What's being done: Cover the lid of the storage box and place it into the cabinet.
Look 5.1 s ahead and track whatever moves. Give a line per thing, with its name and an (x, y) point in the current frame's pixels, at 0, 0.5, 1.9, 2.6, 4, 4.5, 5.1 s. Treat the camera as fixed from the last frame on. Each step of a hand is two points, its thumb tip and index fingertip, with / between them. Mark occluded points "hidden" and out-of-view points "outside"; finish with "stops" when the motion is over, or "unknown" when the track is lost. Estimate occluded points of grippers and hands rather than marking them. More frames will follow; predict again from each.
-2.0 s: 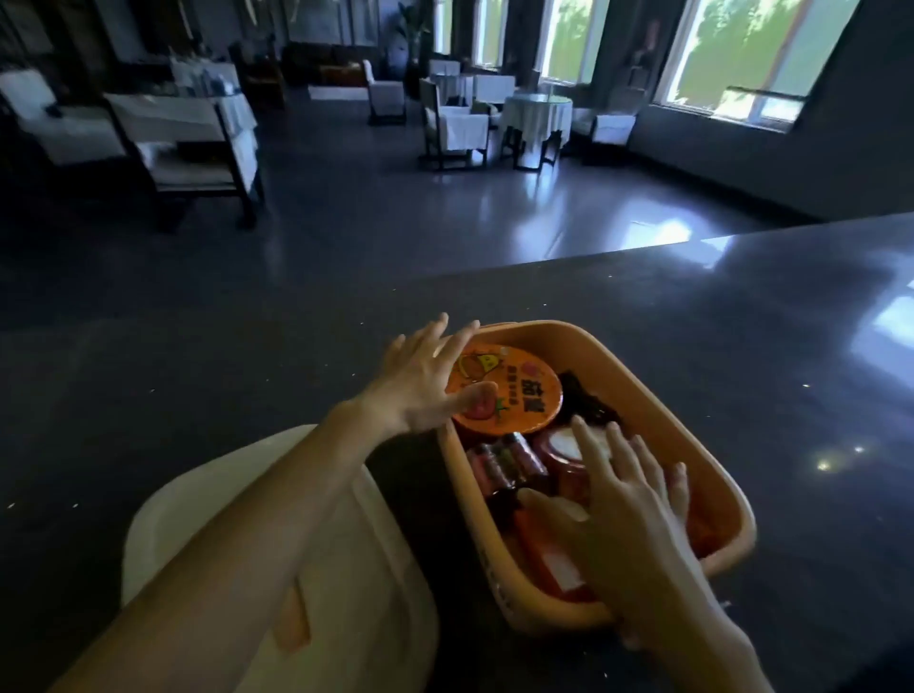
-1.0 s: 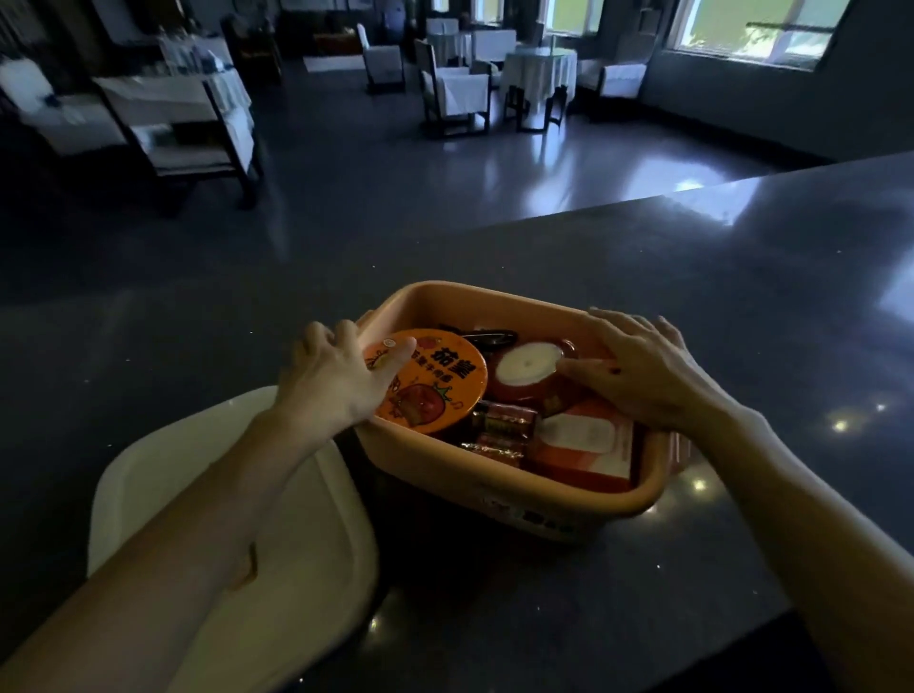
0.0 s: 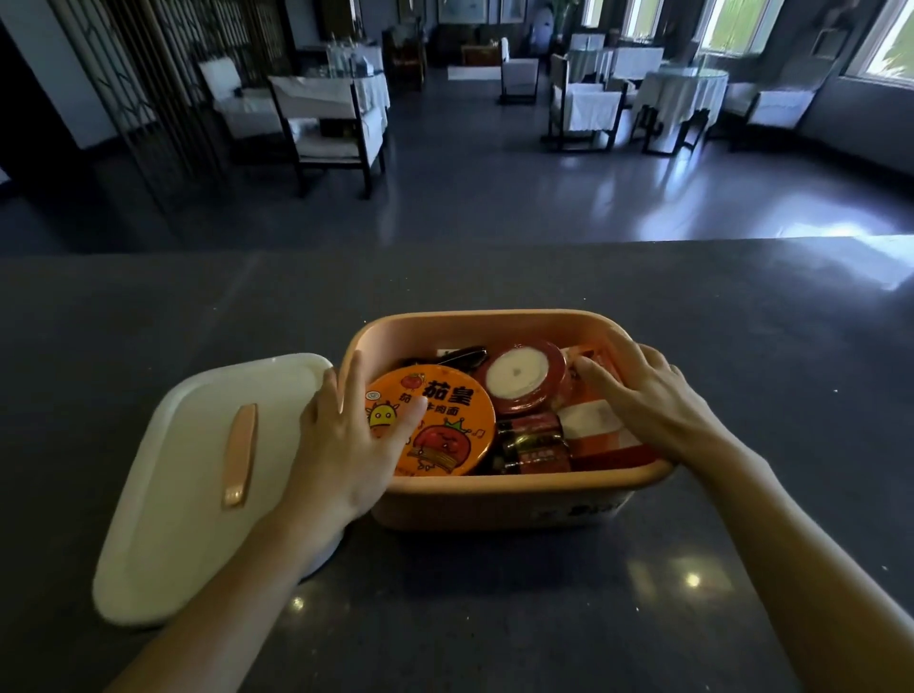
orange storage box: (507, 414) (496, 519) stops
white lid with orange handle: (231, 464) (231, 464) (159, 468) (298, 332) (503, 393) stops
left hand: (418, 397)/(357, 340) (307, 489)/(274, 431) (44, 498)/outside (121, 295)/(44, 228) (420, 334)/(388, 297) (362, 339)/(310, 317) (371, 366)/(306, 317)
right hand: (582, 359)/(597, 324) (365, 385)/(402, 314) (143, 394)/(195, 330) (300, 245)/(393, 239) (620, 345)/(634, 346) (627, 334)/(655, 353) (623, 350)/(630, 376)

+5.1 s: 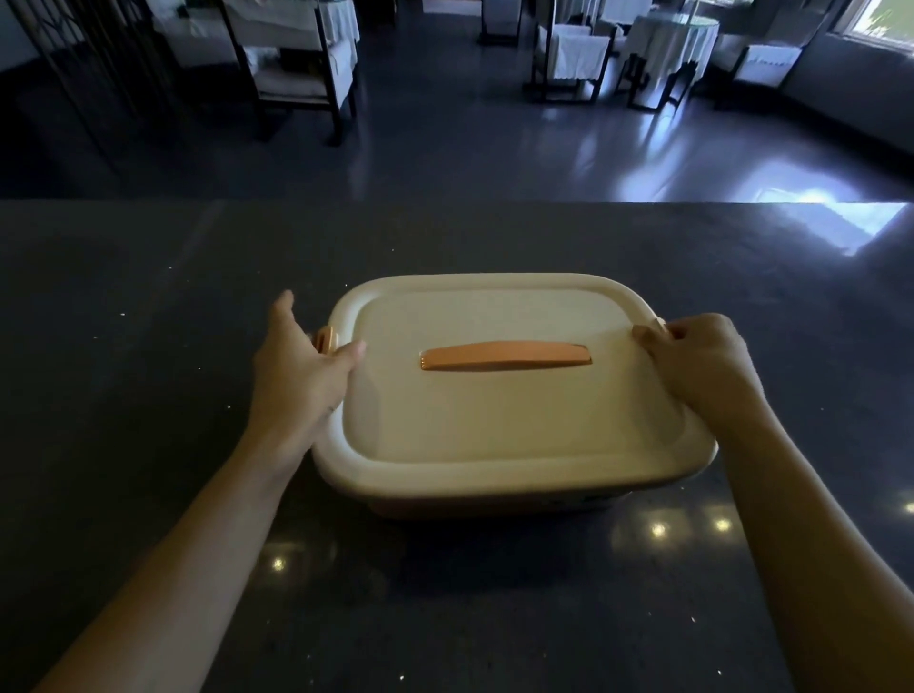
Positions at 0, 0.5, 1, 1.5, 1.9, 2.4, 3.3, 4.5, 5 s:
orange storage box: (507, 506) (507, 506) (507, 504) (513, 513) (696, 576) outside outside outside outside
white lid with orange handle: (507, 372) (508, 371) (509, 371) (535, 374) (797, 428) outside outside hidden hidden
left hand: (361, 341)/(283, 283) (416, 352)/(347, 273) (417, 343)/(357, 294) (438, 335)/(366, 272) (671, 324)/(599, 236) outside outside unknown
right hand: (641, 324)/(646, 353) (598, 332)/(633, 297) (601, 332)/(641, 290) (650, 342)/(712, 294) outside unknown

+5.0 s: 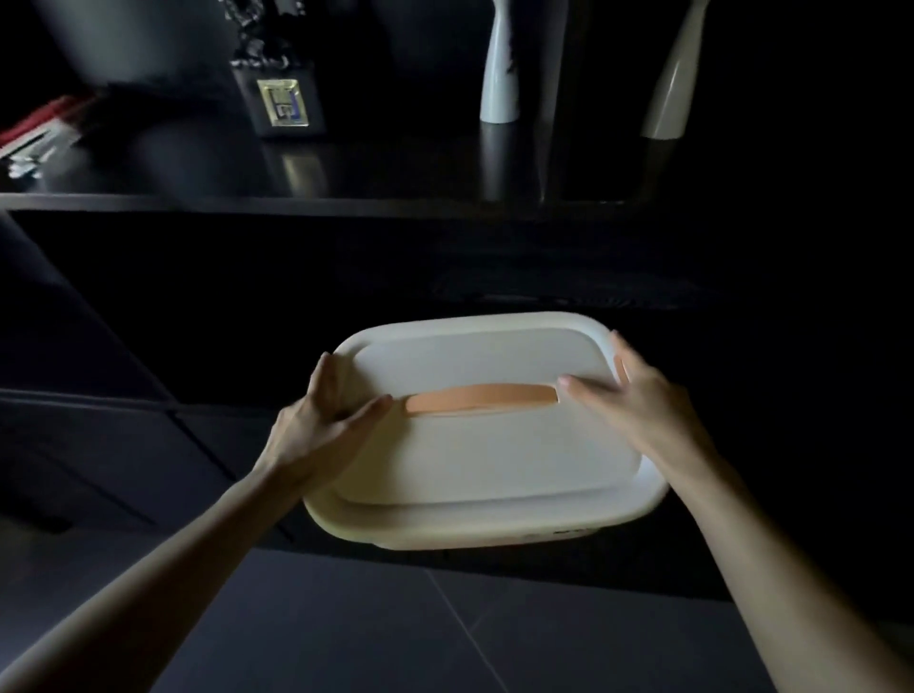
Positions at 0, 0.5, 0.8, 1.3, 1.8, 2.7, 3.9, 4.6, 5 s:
orange storage box: (483, 543) (499, 443) (498, 424) (496, 405) (494, 383) (489, 378) stops
white lid with orange handle: (481, 416) (503, 351) (504, 342) (502, 324) (499, 307) stops
black cabinet door: (571, 564) (571, 564) (571, 564) (571, 564) (571, 564) (571, 564) (582, 581) (610, 616) (664, 668)
right hand: (559, 376)/(612, 324) (562, 320)/(611, 294) (559, 313)/(603, 289) (547, 388)/(588, 314) (543, 361)/(581, 309) (411, 491)/(432, 448) (464, 570)/(495, 562) (560, 632)/(607, 593) (637, 687)/(676, 644)

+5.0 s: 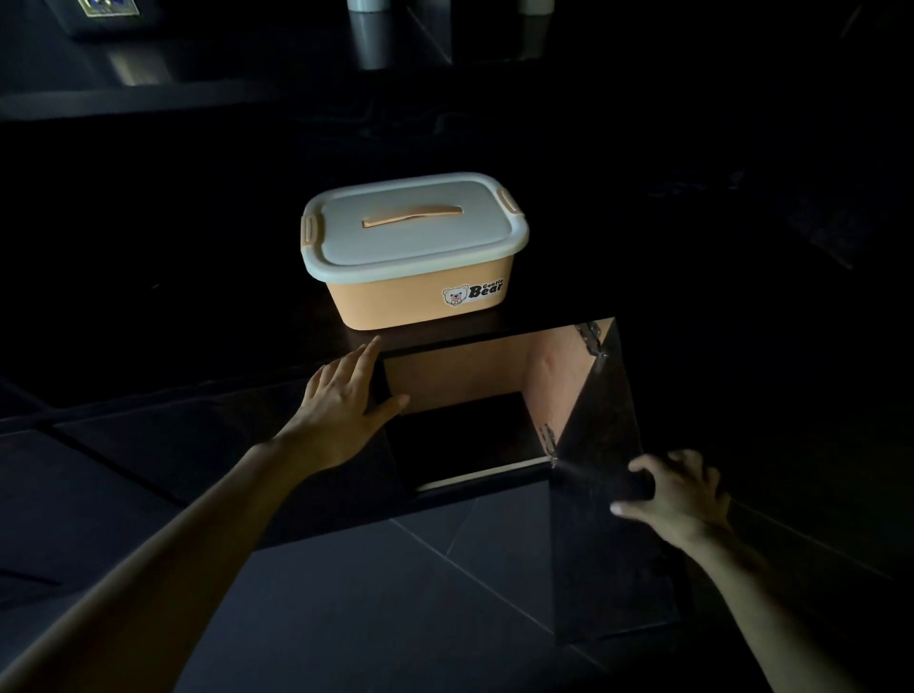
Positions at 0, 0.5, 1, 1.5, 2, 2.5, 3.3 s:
orange storage box: (418, 293) (418, 293) (424, 301) (434, 330) (472, 410) (500, 488) (492, 460)
white lid with orange handle: (413, 223) (413, 223) (412, 220) (421, 243) (464, 357) (497, 461) (491, 448)
black cabinet door: (614, 507) (627, 486) stops
left hand: (405, 397)/(376, 331) (378, 323)/(341, 262) (356, 238)/(312, 198) (366, 266)/(303, 225) (405, 402)/(345, 365) (438, 500)/(373, 439) (460, 464)/(442, 431)
right hand: (608, 504)/(629, 463) (489, 326)/(508, 287) (458, 226)/(500, 181) (467, 237)/(506, 200) (525, 331)/(554, 285) (549, 462)/(568, 413) (521, 449)/(530, 423)

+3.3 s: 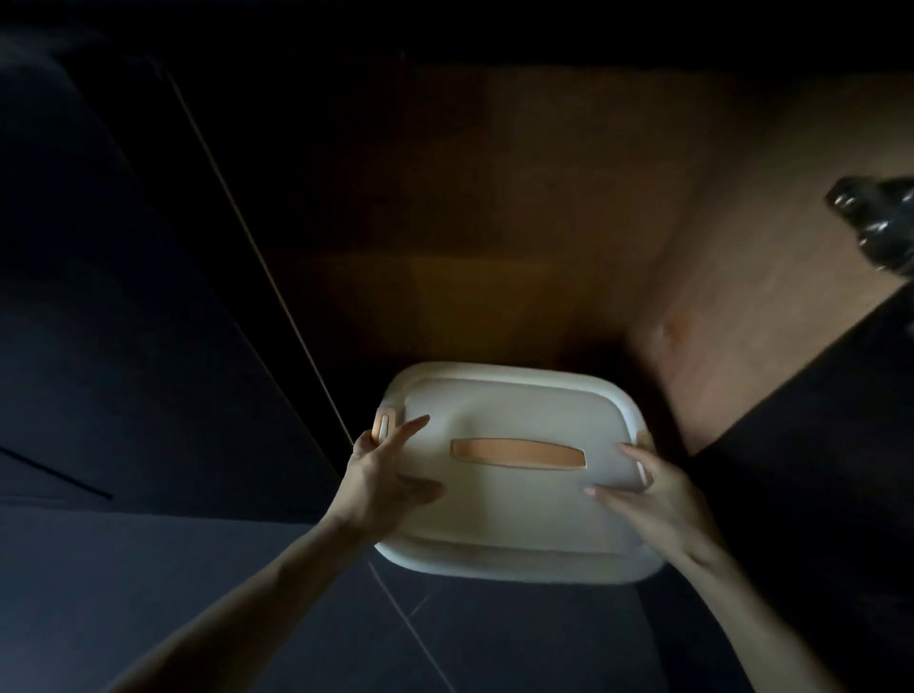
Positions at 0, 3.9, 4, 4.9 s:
orange storage box: (514, 493) (525, 465) stops
white lid with orange handle: (517, 469) (503, 392) stops
black cabinet door: (807, 529) (807, 529) (807, 529) (792, 631)

